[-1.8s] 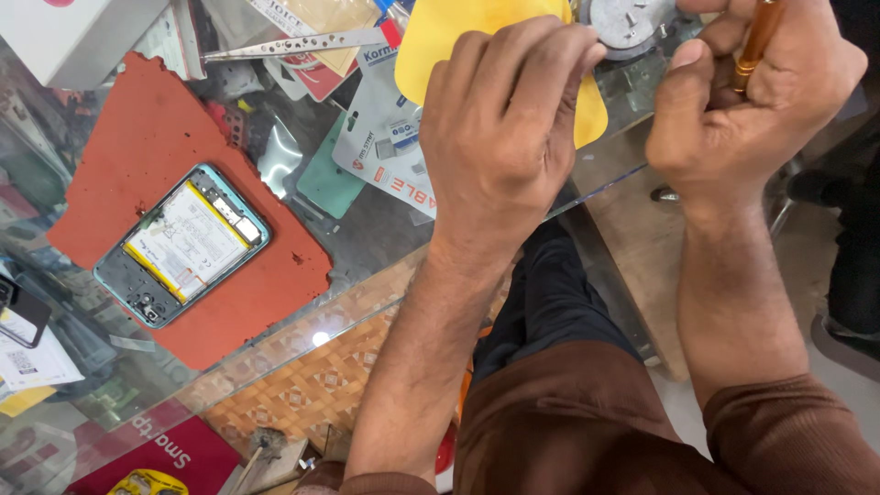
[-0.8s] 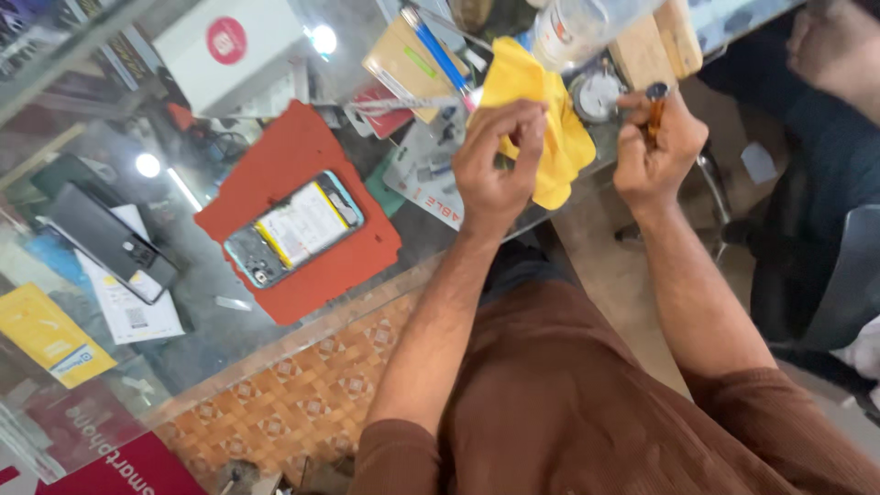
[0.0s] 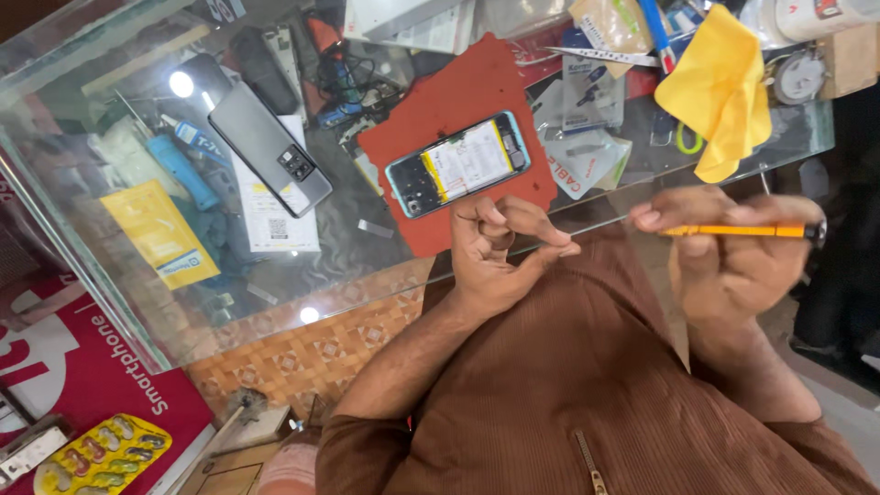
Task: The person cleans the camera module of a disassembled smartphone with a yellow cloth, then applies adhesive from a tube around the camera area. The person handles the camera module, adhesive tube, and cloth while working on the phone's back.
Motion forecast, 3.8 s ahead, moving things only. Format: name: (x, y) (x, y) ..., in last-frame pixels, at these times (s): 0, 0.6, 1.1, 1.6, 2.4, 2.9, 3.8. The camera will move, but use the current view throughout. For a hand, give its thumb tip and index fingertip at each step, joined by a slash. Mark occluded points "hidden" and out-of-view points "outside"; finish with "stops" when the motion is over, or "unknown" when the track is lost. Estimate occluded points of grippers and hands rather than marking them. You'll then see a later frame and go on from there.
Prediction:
orange precision screwdriver: (736, 231) (602, 260) (569, 270) (489, 296) (417, 261) (401, 225) (399, 240)
left hand: (564, 250)/(504, 220) (532, 233)/(480, 210) (525, 236)/(486, 216) (474, 267)/(435, 255) (415, 238)/(379, 241) (409, 234)/(358, 246) (408, 232)/(362, 235)
right hand: (703, 242)/(711, 210) (586, 276)/(574, 240) (548, 263)/(539, 246) (500, 311)/(486, 291) (435, 264)/(413, 262) (408, 236)/(400, 206) (409, 242)/(381, 237)

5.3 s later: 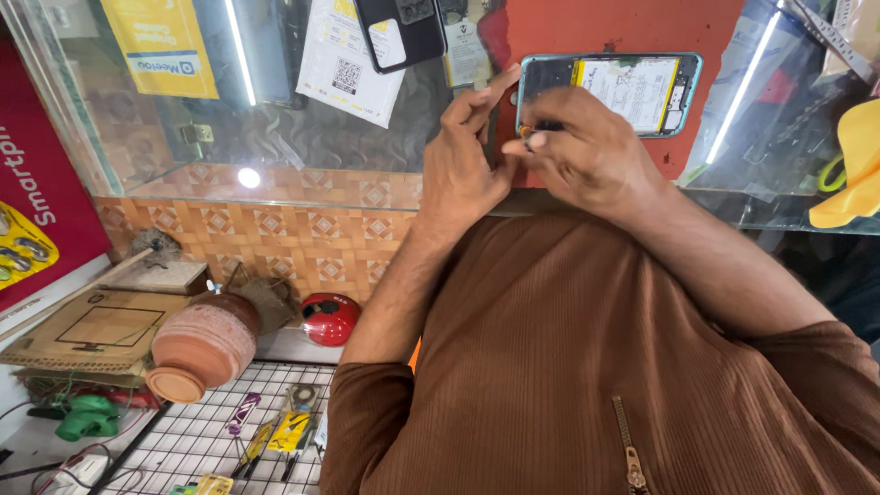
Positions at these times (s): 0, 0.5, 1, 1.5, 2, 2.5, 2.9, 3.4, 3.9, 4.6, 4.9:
orange precision screwdriver: (528, 135) (537, 130) (536, 128) (546, 132) (572, 120) (746, 86) (715, 87) (851, 31) (863, 42) stops
small square camera module cover: (415, 7) (415, 7) (415, 7) (415, 7) (415, 7) (415, 7) (415, 7) (415, 7) outside (536, 104) (548, 106)
left hand: (519, 139)/(479, 100) (526, 139)/(479, 95) (531, 136)/(482, 94) (535, 135)/(495, 92) (541, 136)/(504, 91) (563, 146)/(542, 58) (559, 144)/(535, 59) (573, 135)/(545, 47) (418, 9)/outside (526, 133)/(530, 124) (522, 129)/(530, 120)
right hand: (518, 154)/(546, 138) (520, 136)/(550, 122) (537, 133)/(548, 118) (539, 144)/(555, 130) (545, 139)/(587, 113) (691, 101)/(700, 103) (679, 104)/(695, 105) (839, 78)/(849, 44) (743, 57)/(748, 36) (593, 141)/(605, 107) (561, 130)/(567, 98)

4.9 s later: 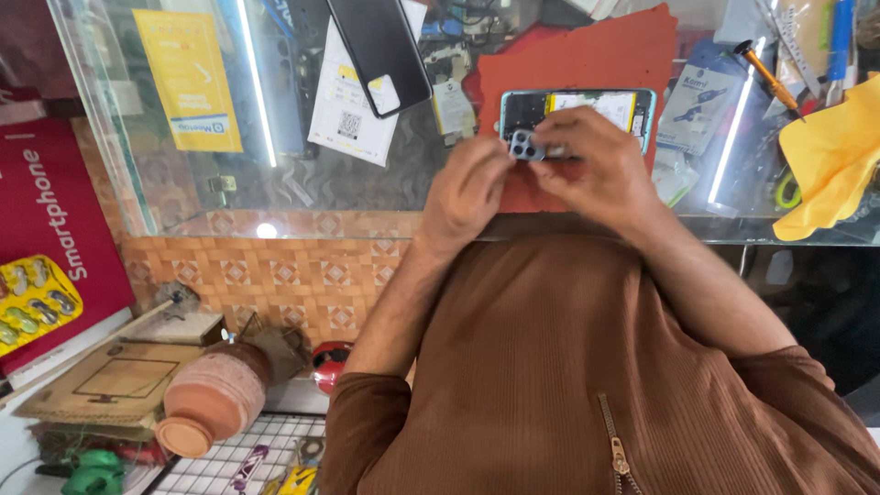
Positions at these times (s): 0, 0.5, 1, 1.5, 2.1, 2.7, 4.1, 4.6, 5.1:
yellow cloth: (833, 162) (833, 162) (833, 162) (833, 162) (833, 162) (855, 132) (532, 200) (547, 169) (521, 149)
small square camera module cover: (525, 144) (520, 145) (521, 145) (525, 144) (523, 143) (521, 144) (465, 167) (479, 169) (482, 169)
left hand: (504, 164)/(508, 155) (485, 155)/(483, 138) (503, 160)/(506, 141) (511, 158)/(513, 142) (472, 145)/(481, 122) (523, 163)/(520, 128) (454, 159)/(458, 156) (471, 160)/(471, 161) (476, 164)/(475, 161)
right hand: (537, 163)/(538, 136) (532, 169)/(527, 150) (534, 162)/(533, 135) (535, 158)/(533, 133) (594, 151)/(593, 140) (778, 167)/(774, 164) (523, 212)/(511, 195) (546, 172)/(532, 144) (533, 175)/(508, 139)

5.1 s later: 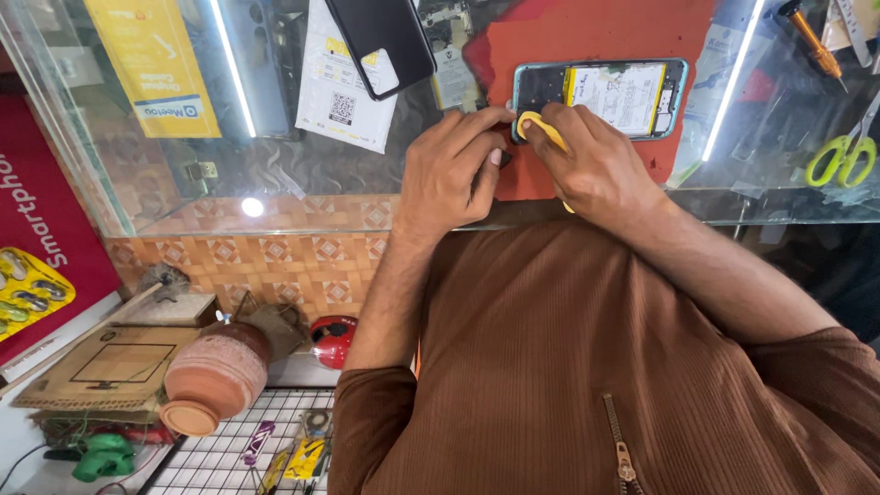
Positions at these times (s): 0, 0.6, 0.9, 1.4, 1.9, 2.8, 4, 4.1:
yellow cloth: (545, 135) (537, 134) (532, 131) (533, 132) (548, 136) (535, 134) (545, 138) (560, 143)
right hand: (554, 160)/(529, 123) (548, 162)/(529, 125) (550, 170)/(531, 129) (548, 164)/(538, 129) (548, 159)/(542, 134) (545, 171)/(526, 136) (539, 169)/(538, 148) (544, 167)/(543, 147)

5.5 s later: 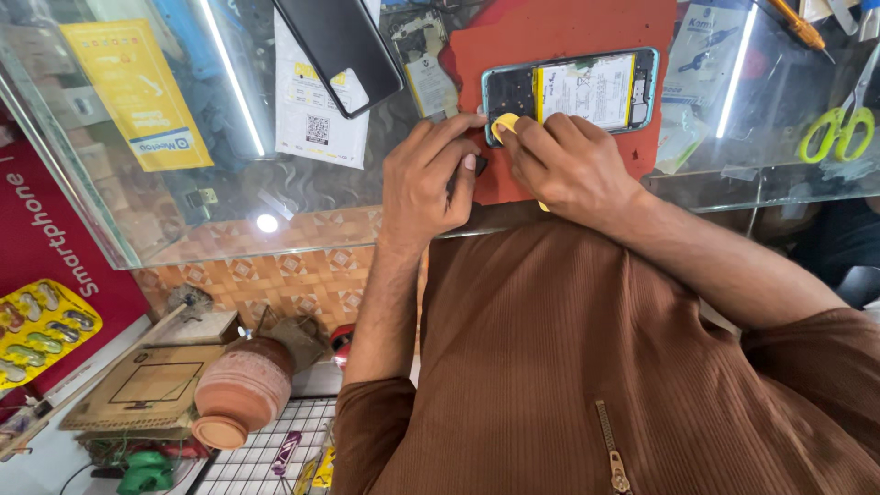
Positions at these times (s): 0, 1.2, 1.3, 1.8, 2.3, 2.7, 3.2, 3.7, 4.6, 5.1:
yellow cloth: (507, 128) (511, 132) (520, 133) (570, 168) (655, 196) (643, 223) (640, 233) (644, 234) (612, 245) (612, 240)
small square camera module cover: (480, 164) (480, 164) (478, 161) (470, 159) (502, 165) (527, 169) (559, 175) stops
left hand: (469, 155)/(469, 155) (469, 157)/(470, 155) (467, 153)/(470, 148) (453, 165)/(463, 153) (549, 196)/(570, 170) (623, 245)/(639, 196) (614, 224)/(609, 215) (611, 223)/(607, 219) (582, 221)/(586, 222) (567, 215)/(571, 217)
right hand: (520, 155)/(504, 126) (518, 160)/(507, 130) (525, 161)/(515, 130) (554, 167)/(542, 147) (655, 173)/(649, 175) (640, 221)/(641, 209) (643, 231)/(655, 216) (621, 234)/(638, 204) (609, 237)/(620, 221) (593, 239)/(601, 214)

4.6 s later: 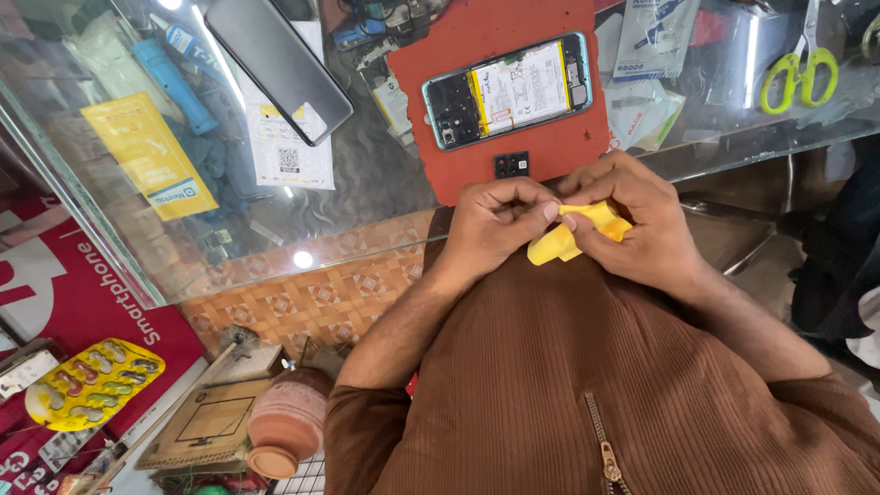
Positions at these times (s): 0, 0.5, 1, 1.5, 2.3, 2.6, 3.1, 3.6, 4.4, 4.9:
yellow cloth: (580, 227) (582, 223) (593, 192) (572, 199) (668, 220) (682, 252) (659, 277) (651, 269) (663, 274) (653, 261)
small square camera module cover: (512, 165) (512, 165) (512, 165) (529, 194) (615, 179) (611, 226) (619, 244) (616, 229) (606, 233) (607, 243)
left hand: (548, 208)/(555, 209) (536, 205)/(542, 206) (502, 182)/(482, 146) (530, 210)/(519, 173) (595, 188)/(608, 137) (585, 236)/(611, 186) (595, 267)/(627, 213) (599, 257)/(621, 205) (589, 258)/(612, 201) (588, 271)/(612, 220)
right hand: (573, 219)/(579, 201) (559, 223)/(561, 198) (574, 180)/(577, 173) (549, 195)/(547, 181) (650, 196)/(660, 188) (654, 236)/(677, 215) (618, 247)/(648, 240) (608, 243)/(637, 232) (617, 251)/(644, 237) (612, 230)/(638, 224)

